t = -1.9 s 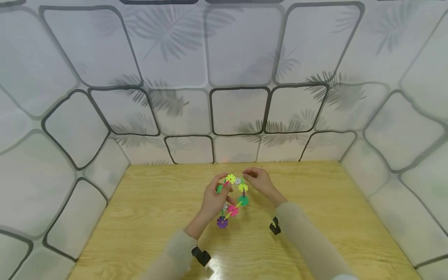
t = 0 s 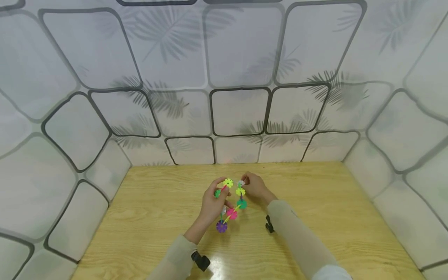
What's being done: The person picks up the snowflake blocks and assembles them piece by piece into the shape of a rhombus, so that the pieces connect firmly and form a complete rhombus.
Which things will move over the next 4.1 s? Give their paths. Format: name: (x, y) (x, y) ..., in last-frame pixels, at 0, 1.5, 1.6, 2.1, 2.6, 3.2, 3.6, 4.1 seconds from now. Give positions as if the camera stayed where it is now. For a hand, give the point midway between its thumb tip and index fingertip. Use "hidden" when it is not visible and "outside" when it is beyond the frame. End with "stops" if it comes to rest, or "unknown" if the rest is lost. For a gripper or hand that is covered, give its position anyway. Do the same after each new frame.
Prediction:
white snowflake block: (241, 184) (237, 176) (237, 176) (236, 178) (235, 178) stops
right hand: (242, 183) (238, 174) (238, 174) (236, 176) (235, 177) stops

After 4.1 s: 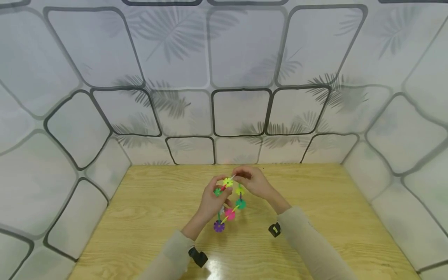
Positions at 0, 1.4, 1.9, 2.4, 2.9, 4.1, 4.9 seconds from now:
white snowflake block: (232, 177) (224, 180) (223, 180) (223, 180) (224, 181) (227, 179) (228, 182)
green snowflake block: hidden (229, 184) (229, 184) (229, 184) (233, 186) (233, 173) (231, 177)
right hand: (232, 177) (234, 178) (232, 182) (232, 184) (233, 186) (233, 170) (231, 171)

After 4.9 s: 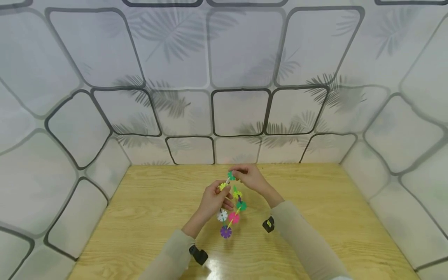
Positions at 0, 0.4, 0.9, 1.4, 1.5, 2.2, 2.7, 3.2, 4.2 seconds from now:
left hand: (231, 183) (233, 183) (230, 180) (229, 180) (229, 180) (227, 176) (228, 175) (231, 176) unknown
right hand: (231, 171) (232, 173) (238, 174) (235, 180) (235, 180) (235, 177) (236, 173) (238, 174) unknown

